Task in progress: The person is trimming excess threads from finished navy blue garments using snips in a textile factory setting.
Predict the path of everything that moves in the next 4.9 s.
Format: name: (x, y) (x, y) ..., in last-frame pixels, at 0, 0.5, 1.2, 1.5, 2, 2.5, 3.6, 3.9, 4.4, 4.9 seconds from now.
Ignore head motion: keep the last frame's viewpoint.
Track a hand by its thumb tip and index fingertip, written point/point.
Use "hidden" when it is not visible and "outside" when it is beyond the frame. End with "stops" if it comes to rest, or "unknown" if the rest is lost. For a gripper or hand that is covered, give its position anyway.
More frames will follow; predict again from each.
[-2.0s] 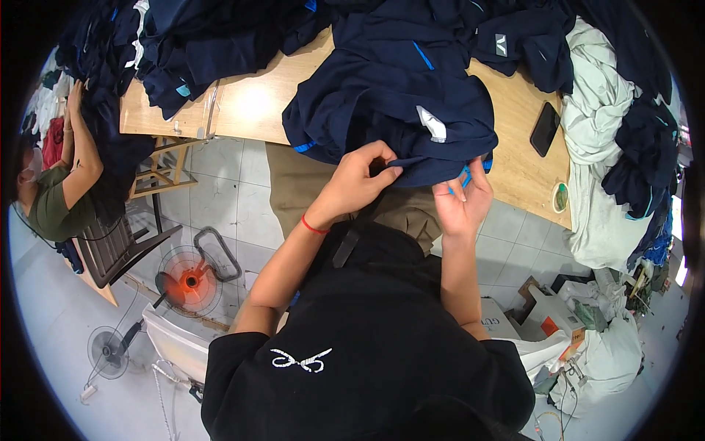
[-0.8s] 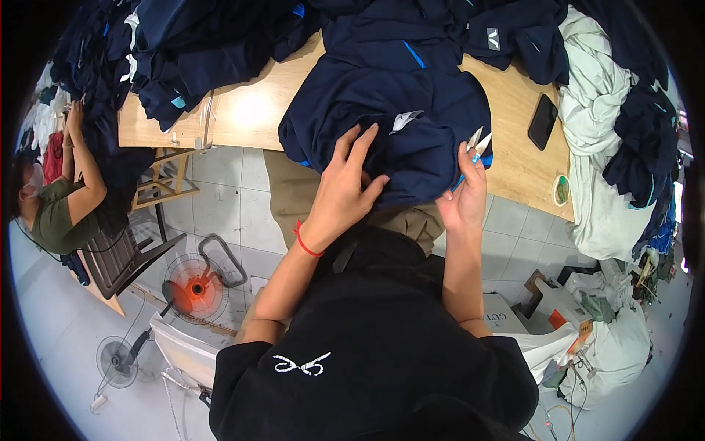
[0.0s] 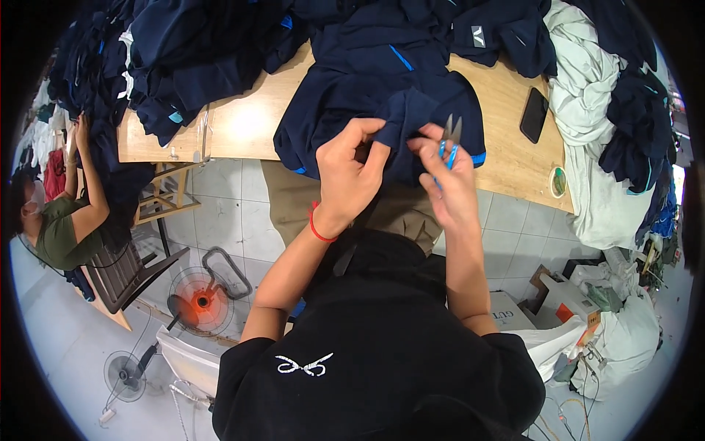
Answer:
blue-handled thread snips: (449, 141) (469, 133) (487, 135) (472, 148) (438, 142) (409, 172) (403, 151) (414, 146) (428, 145) (453, 131)
navy shorts with blue stripes: (383, 127) (385, 135) (386, 131) (383, 134) (366, 128) (359, 129) (351, 148) (352, 148) (351, 146) (339, 137)
left hand: (385, 136)/(385, 129) (384, 147)/(375, 155) (337, 141)/(325, 132) (376, 153)/(358, 160) (273, 140)/(295, 101) (353, 178)/(313, 97) (296, 178)/(318, 125) (301, 179)/(317, 123) (285, 177)/(296, 136) (248, 166)/(246, 109)
right hand: (426, 142)/(424, 131) (442, 132)/(442, 124) (482, 127)/(477, 124) (464, 131)/(459, 124) (424, 136)/(417, 133) (371, 161)/(371, 146) (375, 134)/(374, 131) (384, 131)/(382, 131) (389, 136)/(394, 121) (423, 116)/(425, 113)

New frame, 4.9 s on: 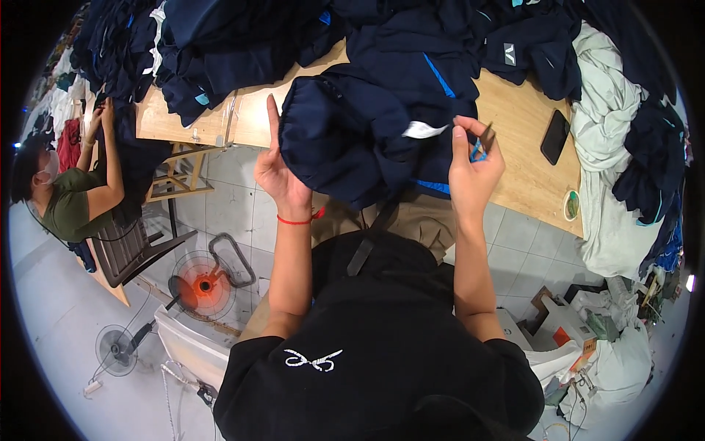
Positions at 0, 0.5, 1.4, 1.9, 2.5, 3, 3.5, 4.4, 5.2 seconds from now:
blue-handled thread snips: (480, 144) (434, 151) (438, 167) (462, 149) (456, 144) (521, 143) (443, 165) (427, 179) (503, 146)
navy shorts with blue stripes: (369, 138) (382, 136) (377, 145) (371, 144) (378, 139) (401, 119) (403, 118) (388, 120) (391, 125)
left hand: (275, 155)/(277, 98) (338, 121)/(329, 94) (345, 159)/(338, 123) (300, 158)/(296, 146) (317, 151)/(320, 126) (311, 112)/(310, 102) (376, 118)/(371, 119) (329, 124)/(339, 132) (309, 146)/(328, 137)
right hand: (453, 127)/(455, 124) (401, 149)/(398, 149) (406, 155)/(406, 149) (436, 141)/(440, 138) (437, 137)/(437, 136) (500, 129)/(507, 127) (429, 147)/(429, 135) (393, 166)/(404, 142) (487, 133)/(485, 129)

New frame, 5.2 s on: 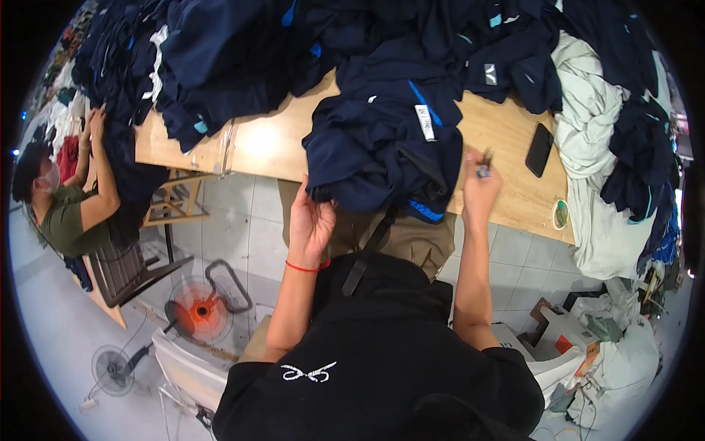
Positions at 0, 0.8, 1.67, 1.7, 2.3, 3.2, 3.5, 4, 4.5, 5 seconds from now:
blue-handled thread snips: (484, 165) (423, 171) (411, 164) (414, 171) (469, 161) (503, 150) (539, 165) (577, 172) (646, 184) hidden
navy shorts with blue stripes: (377, 154) (366, 170) (378, 178) (379, 180) (376, 184) (384, 143) (373, 165) (437, 141) (574, 188) hidden
left hand: (302, 177)/(319, 168) (311, 163)/(327, 148) (369, 172)/(375, 154) (379, 177)/(383, 157) (312, 163)/(320, 136) (321, 150)/(301, 120) (219, 187)/(201, 163) (281, 91)/(297, 58) (245, 120)/(252, 99) (174, 184)/(174, 172)
right hand: (467, 155)/(466, 151) (406, 167)/(408, 163) (389, 170)/(393, 161) (388, 173)/(391, 161) (449, 161)/(457, 158) (479, 148)/(500, 133) (525, 158)/(540, 135) (529, 140)/(548, 102) (631, 162)/(640, 140) unknown

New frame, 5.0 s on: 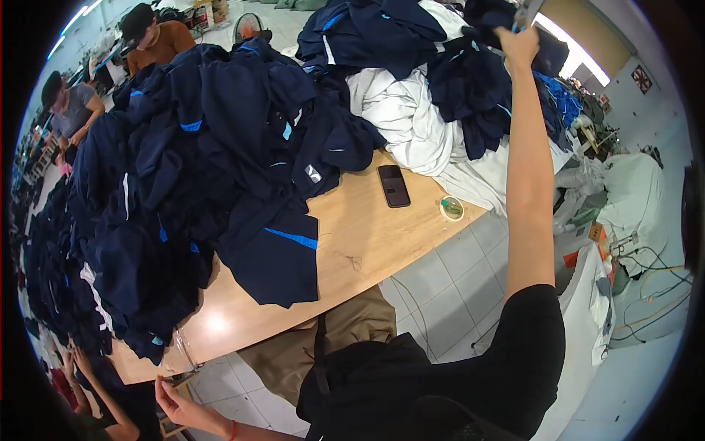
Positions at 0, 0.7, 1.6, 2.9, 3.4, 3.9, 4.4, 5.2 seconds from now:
blue-handled thread snips: (518, 24) (364, 247) (376, 253) (391, 222) (334, 279) (371, 246) (312, 257) (332, 282)
navy shorts with blue stripes: (268, 245) (265, 251) (255, 254) (261, 275) (274, 276) (266, 284) (269, 289) (261, 290)
left hand: (162, 386)/(158, 378) (282, 283)/(261, 271) (267, 273)/(247, 270) (229, 337)/(222, 325) (284, 301)/(268, 297) (237, 327)/(235, 331) (262, 303)/(251, 297) (307, 300)/(308, 293)
right hand: (503, 31)/(515, 31) (355, 245)/(352, 250) (363, 250)/(361, 258) (373, 225)/(376, 224) (314, 281)/(314, 272) (356, 246)/(356, 245) (305, 265)/(310, 251) (312, 290)/(309, 287)

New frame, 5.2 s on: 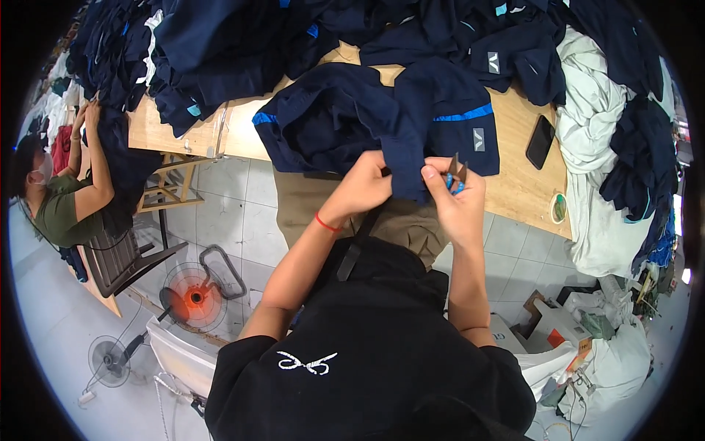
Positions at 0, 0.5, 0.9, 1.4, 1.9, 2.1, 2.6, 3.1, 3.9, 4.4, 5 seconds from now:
blue-handled thread snips: (455, 178) (469, 182) (444, 172) (501, 157) (471, 163) (471, 164) (503, 169) (429, 159) (478, 169) (466, 186) (545, 182)
navy shorts with blue stripes: (377, 123) (358, 153) (354, 155) (382, 148) (357, 137) (354, 137) (360, 136) (355, 129) (375, 130) (374, 132) (401, 146)
left hand: (406, 170)/(412, 163) (292, 150)/(324, 130) (287, 156)/(318, 136) (331, 186)/(348, 132) (256, 142)/(265, 102) (258, 147)/(256, 113) (302, 138)/(295, 129) (380, 190)/(386, 170) (409, 190)/(407, 170) (395, 179)/(396, 170) (367, 179)/(351, 167)
right hand: (429, 167)/(426, 161) (444, 169)/(439, 158) (418, 163)/(422, 151) (478, 141)/(479, 141) (443, 152)/(443, 146) (445, 152)/(443, 147) (482, 155)/(479, 149) (399, 159)/(406, 169) (447, 165)/(467, 117) (417, 175)/(441, 140) (506, 161)/(530, 132)

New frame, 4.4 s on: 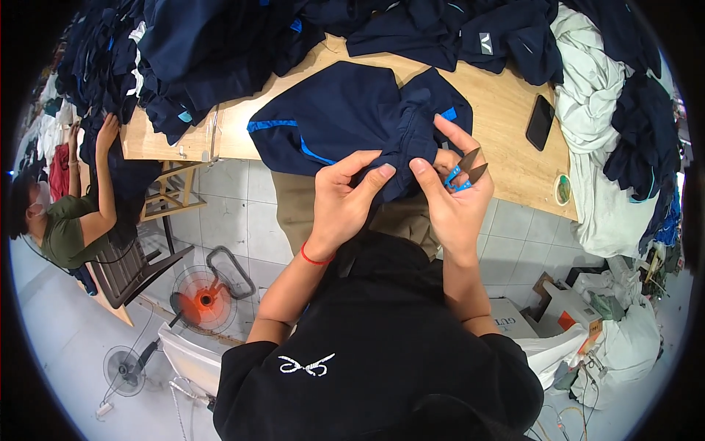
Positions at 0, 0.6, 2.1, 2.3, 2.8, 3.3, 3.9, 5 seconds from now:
blue-handled thread snips: (464, 173) (546, 165) (475, 141) (513, 140) (432, 175) (478, 162) (495, 160) (480, 177)
navy shorts with blue stripes: (363, 123) (392, 136) (405, 124) (412, 124) (410, 121) (415, 123) (381, 135) (384, 133)
left hand: (389, 170)/(390, 160) (361, 172)/(343, 161) (323, 121)/(311, 121) (320, 124)/(321, 130) (304, 139)/(341, 117) (350, 140)/(328, 114) (264, 136)/(277, 128) (315, 138)/(272, 107)
right hand: (411, 164)/(434, 127) (504, 144)/(527, 112) (472, 144)/(477, 120) (501, 128)/(508, 117) (382, 172)/(401, 148) (447, 156)/(444, 151) (482, 152)/(479, 153) (481, 150)/(477, 151)

